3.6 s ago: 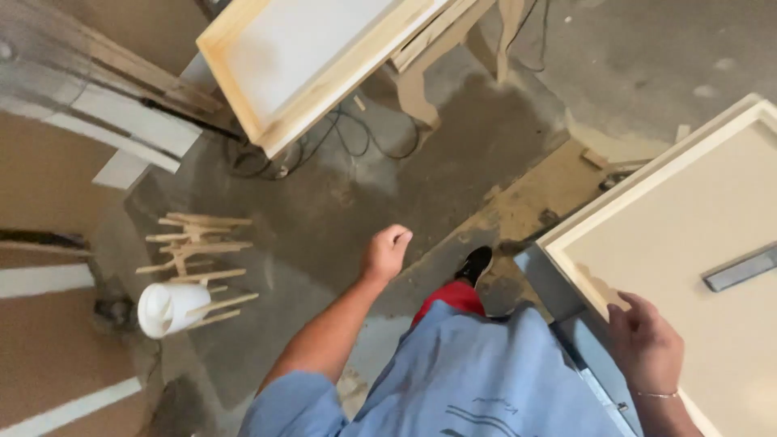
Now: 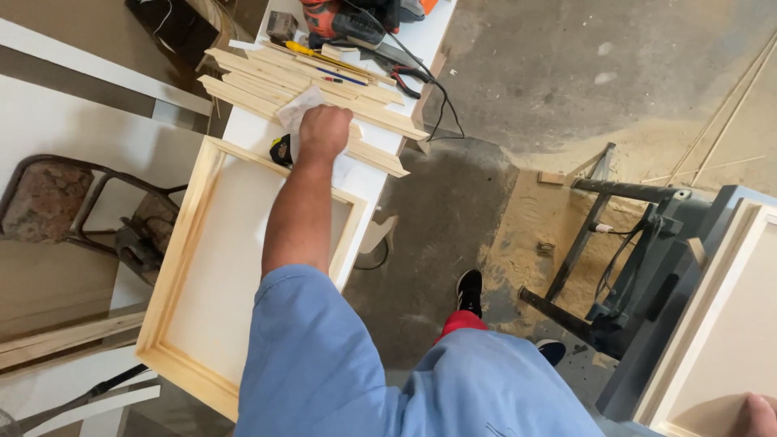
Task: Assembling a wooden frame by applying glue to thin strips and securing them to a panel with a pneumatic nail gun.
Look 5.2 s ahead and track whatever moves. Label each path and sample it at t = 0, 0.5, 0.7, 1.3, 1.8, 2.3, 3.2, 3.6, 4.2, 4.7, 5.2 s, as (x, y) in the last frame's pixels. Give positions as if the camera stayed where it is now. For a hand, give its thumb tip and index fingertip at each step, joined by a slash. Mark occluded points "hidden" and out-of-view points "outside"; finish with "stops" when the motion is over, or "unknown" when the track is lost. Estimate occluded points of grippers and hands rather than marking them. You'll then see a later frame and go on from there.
white paper note: (299, 109) (315, 125) (311, 121) (330, 143) (338, 125) (308, 119) (291, 224) stops
short mitered wooden strip: (362, 112) (362, 112) (362, 112) (362, 112) (362, 112) (362, 112) (326, 142) (349, 132) (354, 145) (352, 108) outside
short mitered wooden strip: (358, 104) (358, 104) (358, 104) (358, 104) (358, 104) (358, 104) (327, 133) (349, 124) (355, 138) (353, 101) outside
long mitered wooden strip: (291, 121) (291, 121) (293, 117) (314, 136) (325, 136) stops
left hand: (342, 122)/(343, 129) (376, 133)/(376, 137) (368, 130)/(369, 132) (400, 150)/(402, 144) (357, 134)/(323, 112) (295, 135)/(275, 110) (378, 146)/(384, 141) (379, 140)/(387, 142) (375, 138)/(381, 130) (317, 78)/(308, 56) outside

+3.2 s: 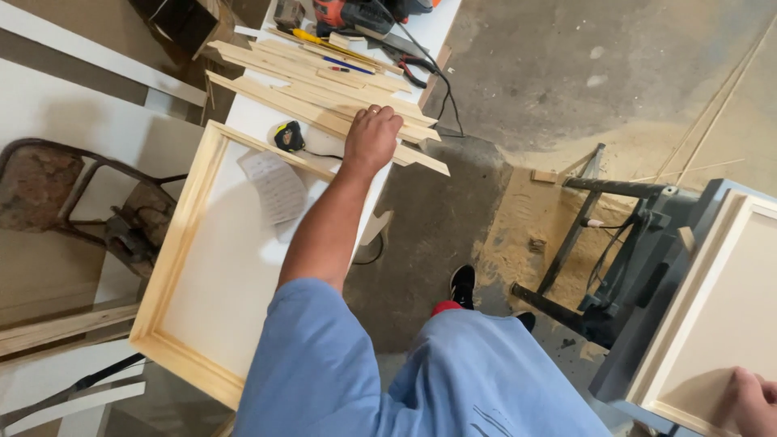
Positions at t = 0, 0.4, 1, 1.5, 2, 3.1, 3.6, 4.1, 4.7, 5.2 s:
short mitered wooden strip: (354, 110) (370, 107) (387, 112) (429, 44) outside outside outside outside outside outside
short mitered wooden strip: (354, 103) (370, 100) (386, 105) (423, 42) outside outside outside outside outside outside
left hand: (387, 132)/(393, 127) (386, 126)/(394, 128) (387, 121)/(394, 112) (342, 49)/(336, 25) (741, 424)/outside outside outside outside outside (668, 391)/(657, 386)
right hand: (738, 368)/(737, 390) (740, 367)/(740, 384) (739, 367)/(738, 394) (728, 365)/(726, 387) outside/(743, 413) outside outside outside outside outside

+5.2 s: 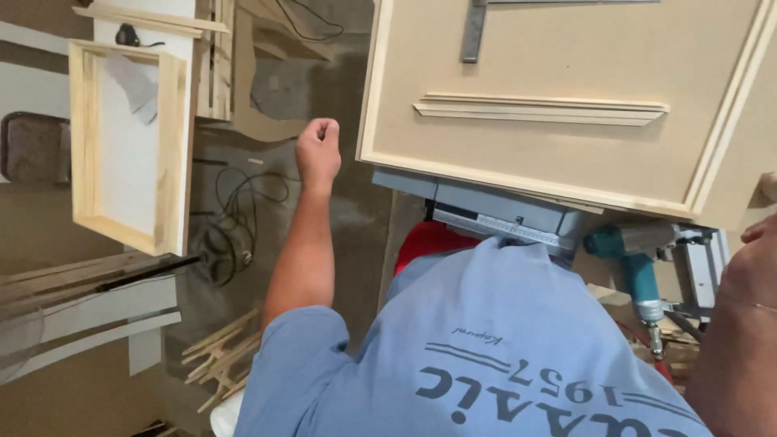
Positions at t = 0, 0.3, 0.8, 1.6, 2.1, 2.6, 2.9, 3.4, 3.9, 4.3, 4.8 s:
short mitered wooden strip: (537, 115) (537, 115) (516, 114) (423, 160) (333, 50) (355, 83) (381, 88) (378, 104) (373, 106) stops
short mitered wooden strip: (544, 102) (544, 102) (523, 99) (530, 121) stops
teal-handled knife: (767, 279) (767, 279) (767, 279) (767, 279) hidden hidden hidden (372, 137) (372, 132) stops
left hand: (334, 124)/(339, 128) (346, 158)/(350, 156) (340, 125)/(341, 127) (392, 164)/(393, 146) (321, 125)/(339, 127) (340, 133)/(327, 145) (357, 125)/(333, 130) stops
right hand: outside/(769, 181) (634, 154)/(634, 157) (524, 94)/(525, 96) (690, 225)/(661, 241) unknown

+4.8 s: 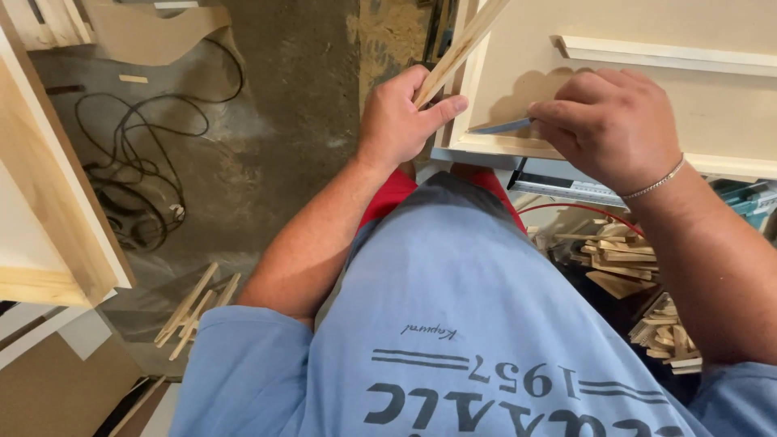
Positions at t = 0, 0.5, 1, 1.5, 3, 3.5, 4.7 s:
short mitered wooden strip: (459, 51) (456, 51) (459, 50) (468, 39) (422, 141) (468, 43) (463, 55)
teal-handled knife: (520, 124) (512, 122) (506, 126) (533, 128) (645, 184) (512, 142) (487, 155)
left hand: (463, 100)/(415, 108) (461, 100)/(421, 109) (460, 101)/(413, 110) (462, 100)/(411, 107) (392, 158)/(373, 154) (470, 89)/(444, 95) (467, 91)/(430, 97)
right hand: (536, 112)/(533, 114) (529, 109)/(528, 113) (526, 116)/(523, 113) (555, 120)/(549, 111) (655, 181)/(637, 167) (541, 133)/(519, 133) (507, 147)/(490, 143)

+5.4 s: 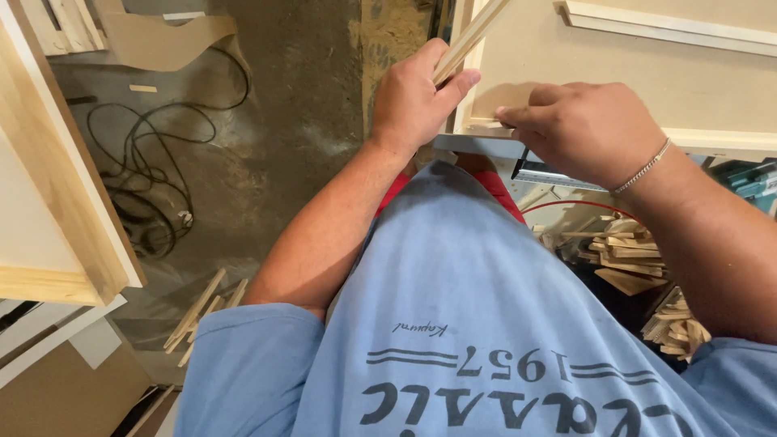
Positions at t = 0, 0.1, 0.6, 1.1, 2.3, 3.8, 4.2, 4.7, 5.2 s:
short mitered wooden strip: (467, 39) (467, 39) (470, 39) (466, 44) (439, 103) stops
teal-handled knife: (495, 124) (495, 130) (482, 148) (467, 162) (588, 106) (574, 85) (575, 82) (578, 72) (584, 72)
left hand: (474, 74)/(433, 81) (475, 74)/(434, 80) (474, 74)/(436, 80) (475, 74)/(440, 81) (425, 122)/(395, 126) stops
right hand: (517, 130)/(502, 117) (513, 139)/(501, 120) (500, 173)/(490, 145) (486, 179)/(474, 157) (584, 119)/(591, 91) (584, 118)/(579, 87) (582, 116)/(578, 85) (588, 105)/(583, 80) (606, 98)/(593, 75)

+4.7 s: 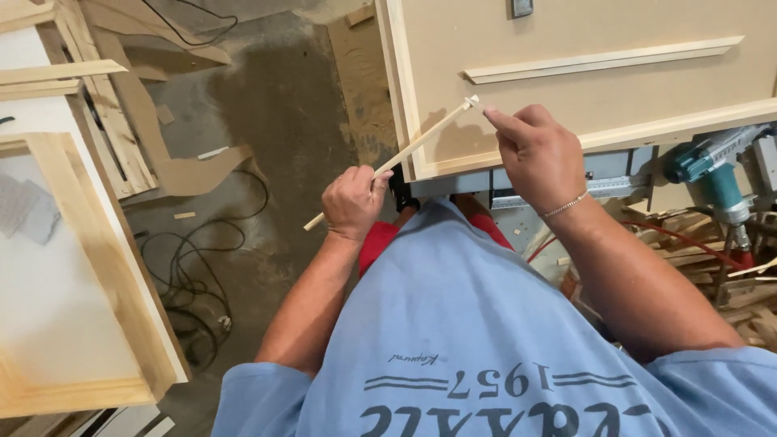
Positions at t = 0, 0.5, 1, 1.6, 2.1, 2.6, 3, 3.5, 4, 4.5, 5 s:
short mitered wooden strip: (392, 161) (393, 162) (394, 163) (373, 108) (387, 72) (406, 56) (405, 73) (419, 74) (404, 78) (401, 82) (404, 75)
teal-handled knife: (486, 112) (489, 110) (613, 109) outside hidden hidden hidden hidden hidden hidden hidden
left hand: (390, 176)/(368, 187) (391, 176)/(368, 188) (386, 172)/(367, 189) (379, 147)/(367, 170) (402, 127)/(385, 135) (425, 119)/(398, 125) (416, 125)/(390, 130) (417, 126)/(391, 132) (417, 123)/(397, 137) stops
right hand: (503, 132)/(491, 115) (514, 123)/(496, 110) (617, 114)/(611, 102) outside unknown

